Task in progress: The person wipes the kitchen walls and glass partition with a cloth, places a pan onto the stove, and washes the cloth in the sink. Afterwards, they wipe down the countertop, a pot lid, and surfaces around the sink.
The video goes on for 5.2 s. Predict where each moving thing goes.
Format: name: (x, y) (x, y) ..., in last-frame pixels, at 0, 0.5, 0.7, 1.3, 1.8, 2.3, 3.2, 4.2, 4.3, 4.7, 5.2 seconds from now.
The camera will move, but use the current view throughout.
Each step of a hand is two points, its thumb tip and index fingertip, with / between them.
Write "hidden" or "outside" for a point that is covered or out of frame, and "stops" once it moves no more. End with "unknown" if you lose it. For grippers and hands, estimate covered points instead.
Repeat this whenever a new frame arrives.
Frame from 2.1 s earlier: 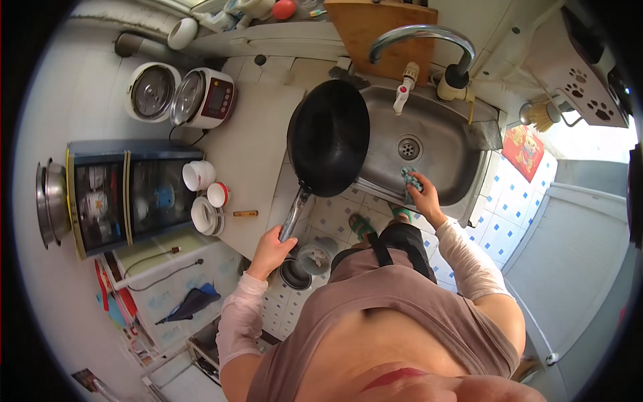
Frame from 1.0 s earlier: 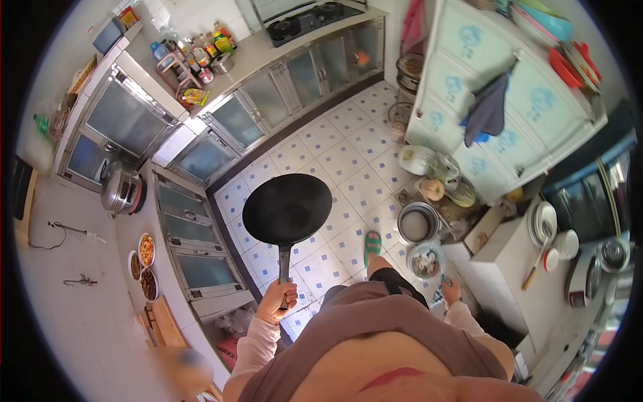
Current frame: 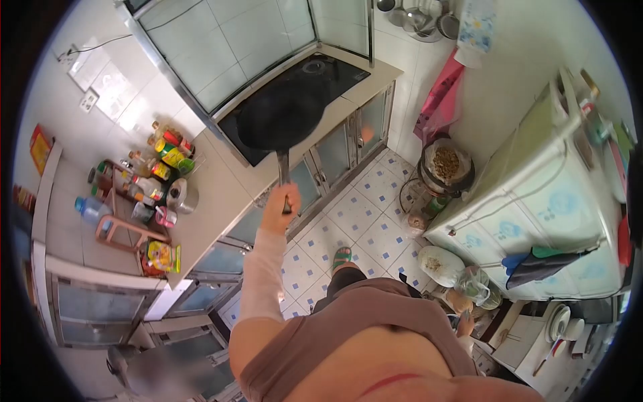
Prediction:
black wok: (281, 116) (240, 65) (239, 70) (251, 115) hidden hidden hidden hidden hidden hidden hidden
blue-grey striped cloth: (465, 320) (443, 351) (433, 363) (402, 395) outside outside hidden hidden hidden hidden hidden
left hand: (293, 185)/(288, 189) (268, 121)/(263, 123) (269, 119)/(266, 122) (423, 285)/(421, 289) outside outside outside unknown
right hand: (461, 311)/(464, 309) (437, 310)/(442, 308) (433, 303)/(438, 300) (407, 395)/(406, 390) outside outside unknown

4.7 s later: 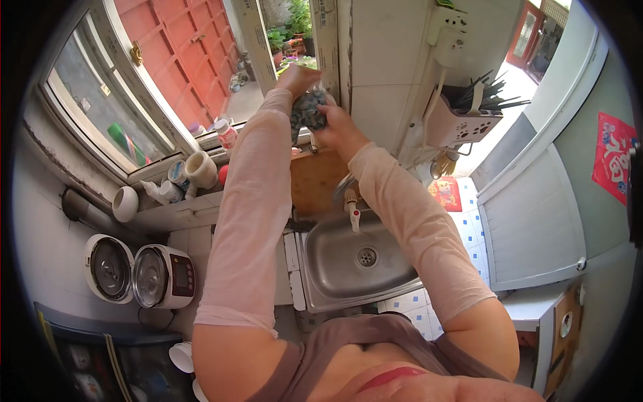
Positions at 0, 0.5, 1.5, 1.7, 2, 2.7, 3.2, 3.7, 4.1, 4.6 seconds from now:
blue-grey striped cloth: (307, 112) (387, 242) (347, 238) (348, 240) (348, 245) (353, 251) (347, 239) (352, 246) (350, 239) (348, 244)
left hand: (319, 76)/(317, 69) (342, 226)/(344, 216) (336, 238)/(339, 236) (340, 240)/(347, 238) (340, 240)/(347, 240) (349, 248)/(349, 246) (337, 238)/(345, 237) (341, 242)/(347, 241) (342, 241)/(346, 239) (335, 240)/(341, 239)
right hand: (318, 102)/(311, 92) (393, 243)/(391, 237) (348, 244)/(351, 237) (343, 252)/(347, 249) (348, 238)/(348, 235) (351, 235)/(351, 235) (341, 249)/(340, 245) (354, 238)/(352, 236) (345, 255)/(341, 254) (357, 244)/(351, 240)

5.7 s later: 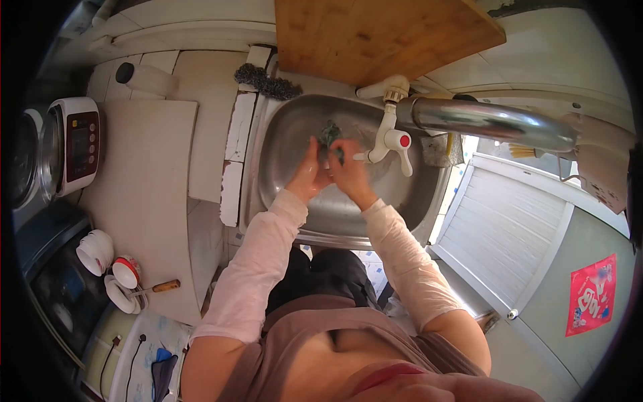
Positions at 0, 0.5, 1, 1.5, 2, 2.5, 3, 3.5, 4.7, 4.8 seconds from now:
blue-grey striped cloth: (331, 141) (339, 162) (335, 160) (345, 171) (346, 180) (347, 175) (337, 196) (302, 196) (132, 268) (134, 274)
blue-grey striped cloth: hidden hidden hidden hidden hidden hidden hidden hidden (128, 256) (147, 274)
left hand: (319, 139)/(336, 146) (327, 143)/(341, 148) (330, 149)/(340, 155) (352, 167)/(358, 159) (359, 184)/(359, 173) (357, 192)/(353, 187) (334, 211)/(323, 190) (298, 203)/(280, 189) (137, 277)/(142, 267) (142, 277)/(150, 271)
right hand: (332, 154)/(334, 147) (348, 140)/(350, 134) (329, 170)/(330, 161) (335, 159)/(329, 151) (339, 148)/(331, 144) (354, 153)/(353, 162) (403, 183)/(415, 153) (347, 215)/(368, 179) (137, 270)/(124, 258) (140, 278)/(127, 266)

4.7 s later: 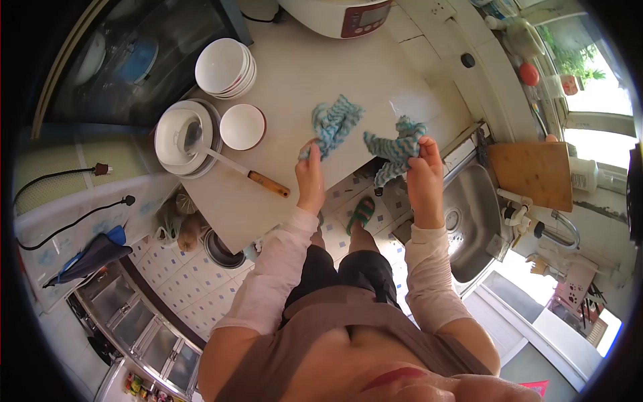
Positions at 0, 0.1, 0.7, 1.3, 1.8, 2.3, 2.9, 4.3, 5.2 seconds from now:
blue-grey striped cloth: (396, 148) (378, 150) (323, 111) (315, 99) (316, 77) (300, 133) (278, 133) (211, 200) (389, 107)
blue-grey striped cloth: (333, 125) (310, 156) (313, 146) hidden hidden hidden hidden hidden hidden
red and white bowl: (243, 127) (243, 127) (243, 127) (243, 127) (203, 97) (217, 64) stops
metal spatula with wooden handle: (233, 165) (233, 165) (233, 165) (233, 165) (233, 165) (233, 165) (233, 165) (221, 178) (219, 176)
left hand: (314, 147)/(322, 146) (304, 153)/(313, 157) (310, 165)/(303, 152) (249, 136)/(249, 136) (205, 111)/(215, 109) (206, 73)/(205, 79) (193, 80)/(186, 81) (249, 202)/(242, 193) (236, 187)/(223, 180)
right hand: (411, 156)/(415, 137) (390, 162)/(391, 139) (340, 117)/(331, 98) (307, 107)/(300, 88) (304, 65)/(316, 46) (297, 144)/(282, 125) (278, 152)/(262, 135) (202, 205)/(191, 190) (390, 98)/(402, 83)

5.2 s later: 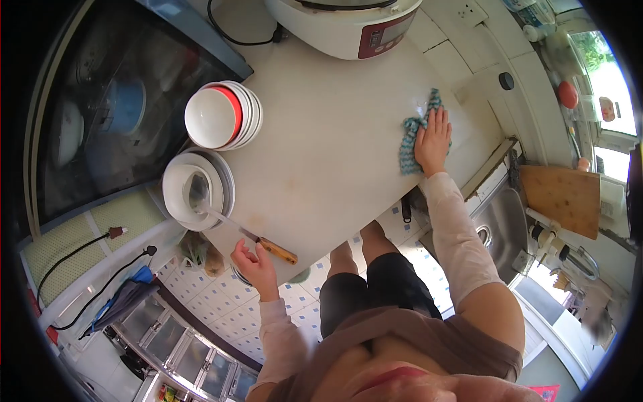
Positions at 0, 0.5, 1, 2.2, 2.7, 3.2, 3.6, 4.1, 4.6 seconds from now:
blue-grey striped cloth: (419, 138) (314, 92) (436, 126) (394, 98) (429, 188) (365, 327) (456, 301) (463, 334) outside
steel pot lid: outside outside outside (338, 121) (343, 188) (404, 299) (429, 334) (459, 361) outside
left hand: (260, 246)/(245, 240) (337, 178)/(334, 167) (324, 119)/(320, 109) (285, 191)/(287, 163) (324, 255)/(303, 213) (347, 335)/(345, 294) (386, 366)/(374, 342) (426, 387)/(418, 369) outside
right hand: (420, 127)/(432, 109) (294, 100)/(291, 76) (431, 120)/(445, 104) (383, 94)/(385, 74) (436, 180)/(439, 167) (369, 335)/(353, 335) (438, 318)/(446, 313) (454, 337)/(466, 335) outside

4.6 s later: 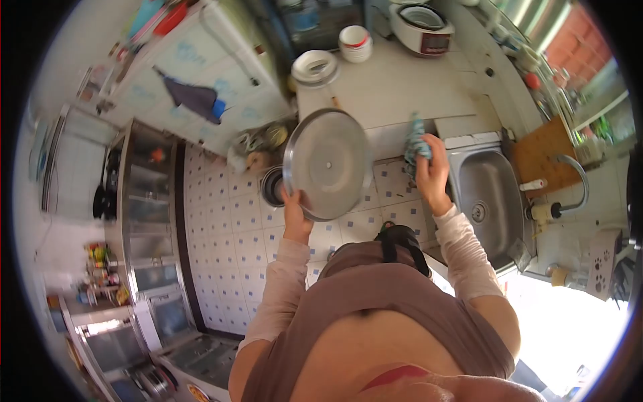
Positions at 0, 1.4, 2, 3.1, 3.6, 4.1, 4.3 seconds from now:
blue-grey striped cloth: (416, 145) (236, 197) (352, 229) (327, 234) (295, 178) (282, 183) (258, 195)
steel pot lid: (328, 165) (244, 238) (254, 180) (277, 184) (276, 184) (261, 187) (237, 190)
steel pot: (273, 187) (273, 187) (273, 187) (273, 187) (273, 187) (264, 188) (240, 190)
left hand: (301, 194)/(295, 180) (251, 247)/(257, 244) (252, 192)/(249, 185) (272, 198)/(268, 198) (267, 205)/(269, 208) (253, 200)/(254, 200) (228, 195)/(231, 195)
right hand: (418, 157)/(415, 144) (239, 198)/(232, 191) (352, 223)/(356, 224) (329, 226)/(330, 230) (288, 172)/(297, 167) (273, 174)/(285, 174) (254, 184)/(264, 187)

